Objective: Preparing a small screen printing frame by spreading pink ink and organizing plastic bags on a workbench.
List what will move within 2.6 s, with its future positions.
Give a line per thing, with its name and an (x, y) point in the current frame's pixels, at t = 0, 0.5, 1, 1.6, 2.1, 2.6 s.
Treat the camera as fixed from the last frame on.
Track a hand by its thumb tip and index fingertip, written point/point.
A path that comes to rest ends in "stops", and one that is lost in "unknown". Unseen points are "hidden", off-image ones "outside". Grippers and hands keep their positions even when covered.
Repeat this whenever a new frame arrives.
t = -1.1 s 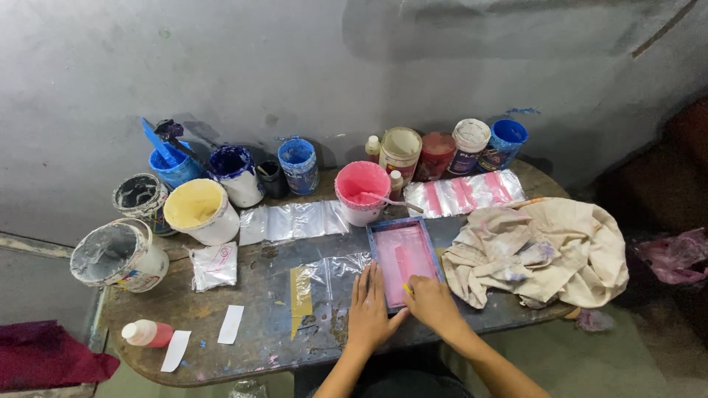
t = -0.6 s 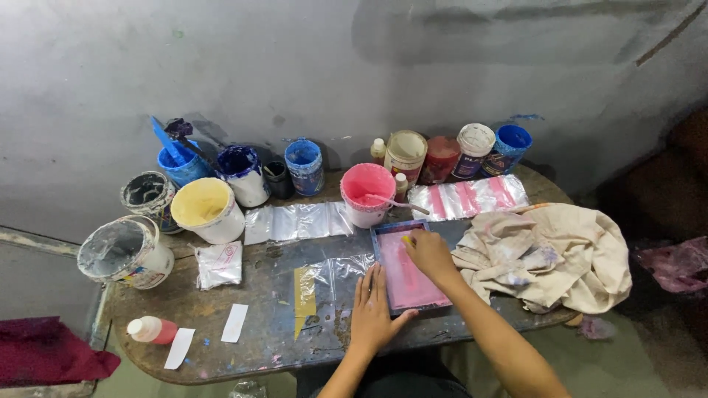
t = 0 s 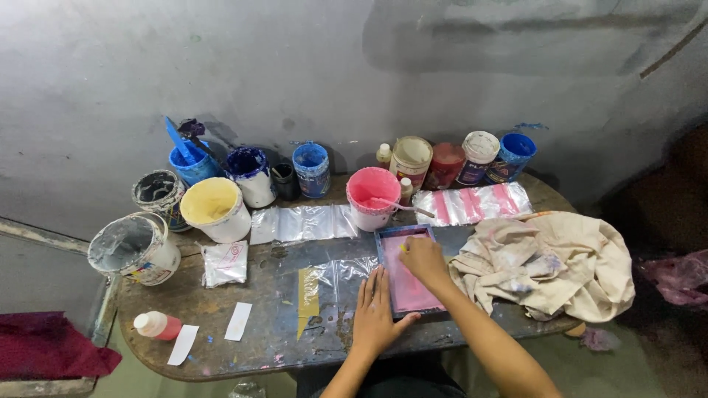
small yellow squeegee: (403, 250) (396, 249) (404, 236) (406, 240) (409, 257) (408, 272)
right hand: (406, 252)/(411, 259) (396, 249)/(406, 258) (402, 240)/(408, 246) (403, 244)/(411, 248) (406, 263)/(413, 267) (404, 276)/(416, 279)

